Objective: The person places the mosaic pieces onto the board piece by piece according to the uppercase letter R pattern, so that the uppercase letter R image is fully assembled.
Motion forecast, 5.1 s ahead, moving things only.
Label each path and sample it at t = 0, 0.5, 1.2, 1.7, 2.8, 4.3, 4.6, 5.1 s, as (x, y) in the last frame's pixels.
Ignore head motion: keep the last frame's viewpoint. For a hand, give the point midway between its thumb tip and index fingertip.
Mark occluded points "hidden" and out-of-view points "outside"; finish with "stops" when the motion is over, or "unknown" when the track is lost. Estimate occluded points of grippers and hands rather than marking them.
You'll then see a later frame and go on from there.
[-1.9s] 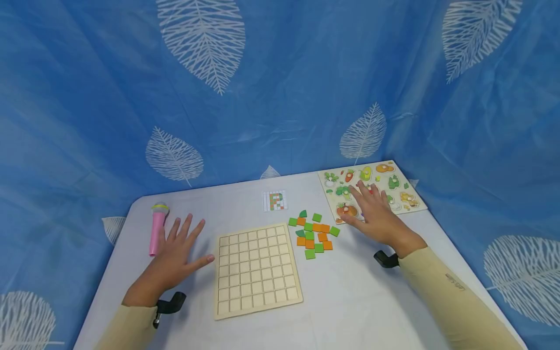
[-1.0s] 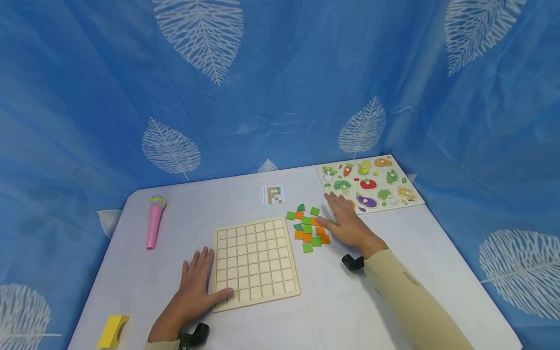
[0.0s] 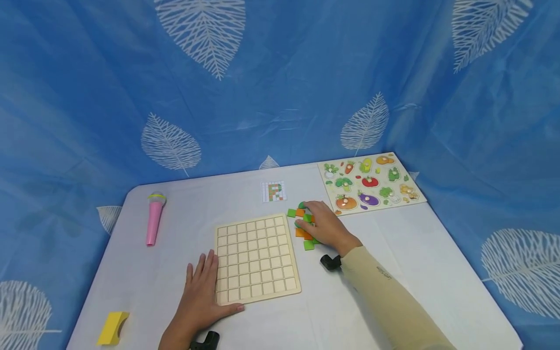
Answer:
orange square tile: (300, 212) (300, 212) (300, 212) (301, 211) (259, 225) (240, 235) stops
right hand: (301, 214) (303, 215) (300, 215) (300, 214) (258, 226) (242, 236) (262, 228) (302, 211)

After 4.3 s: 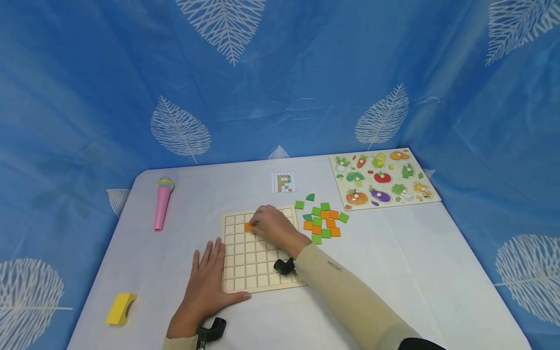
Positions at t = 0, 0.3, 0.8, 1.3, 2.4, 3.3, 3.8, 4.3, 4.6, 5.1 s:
light green square tile: (326, 206) (326, 206) (326, 206) (326, 206) (326, 206) (325, 206) (323, 205) (318, 206) (311, 207) (276, 219)
right hand: (251, 229) (272, 221) (312, 206) (322, 205) (328, 206) (326, 207) (325, 207) (319, 206) (310, 208) (275, 220)

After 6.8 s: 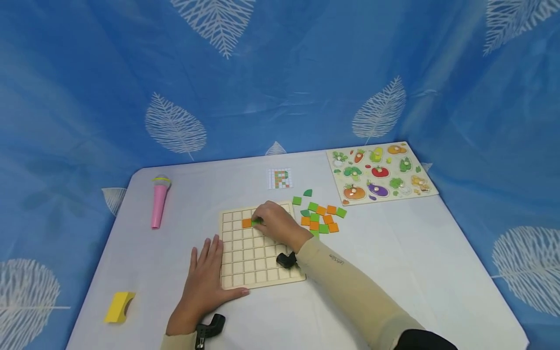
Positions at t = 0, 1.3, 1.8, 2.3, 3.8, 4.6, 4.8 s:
orange square tile: (320, 210) (321, 210) (321, 210) (321, 211) (270, 220) stops
right hand: (253, 226) (322, 212) (322, 212) (322, 212) (270, 222) stops

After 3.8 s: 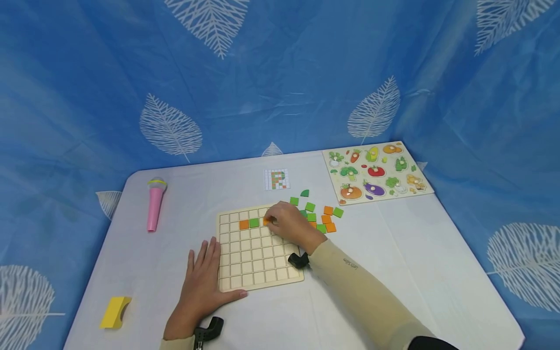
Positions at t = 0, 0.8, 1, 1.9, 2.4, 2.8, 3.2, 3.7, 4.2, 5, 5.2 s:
dark green quarter-circle tile: (304, 193) (304, 193) (304, 193) (304, 193) (304, 193) (305, 193) (305, 192) (306, 192) (309, 191) (300, 199) (280, 210)
right hand: (267, 223) (265, 222) (267, 220) (304, 208) (308, 202) (305, 196) (304, 193) (305, 194) (307, 196) (298, 199) (283, 209)

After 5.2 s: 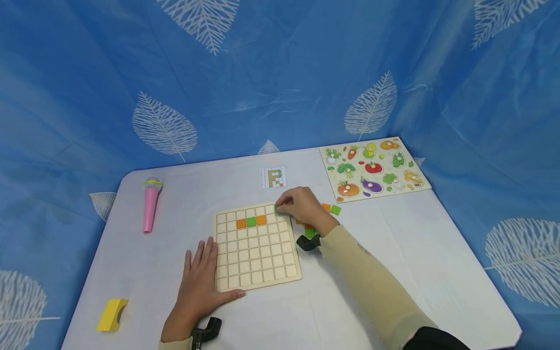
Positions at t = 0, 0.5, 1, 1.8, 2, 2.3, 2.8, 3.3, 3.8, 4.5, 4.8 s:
dark green quarter-circle tile: (277, 209) (270, 219) stops
light green square tile: (307, 205) (307, 205) (307, 205) (307, 205) (307, 205) (307, 205) (308, 204) (307, 206) (308, 205) (285, 217) (272, 228)
right hand: (280, 208) (269, 218) (273, 217) (307, 199) (310, 198) (310, 199) (308, 204) (308, 205) (309, 204) (285, 219) (273, 230)

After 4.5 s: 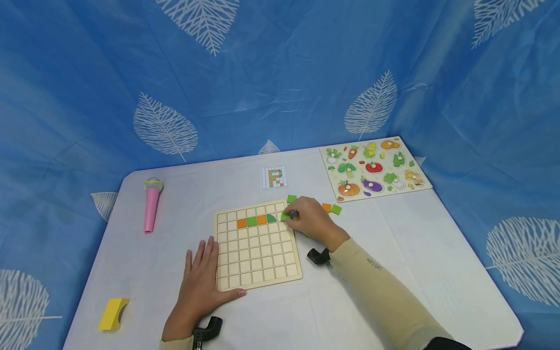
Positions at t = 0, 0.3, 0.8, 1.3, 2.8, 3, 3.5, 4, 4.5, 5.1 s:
light green square tile: (285, 217) (272, 228) stops
right hand: (286, 218) (273, 230) (276, 231) (275, 220) (295, 213) (301, 210) (305, 209) (303, 210) stops

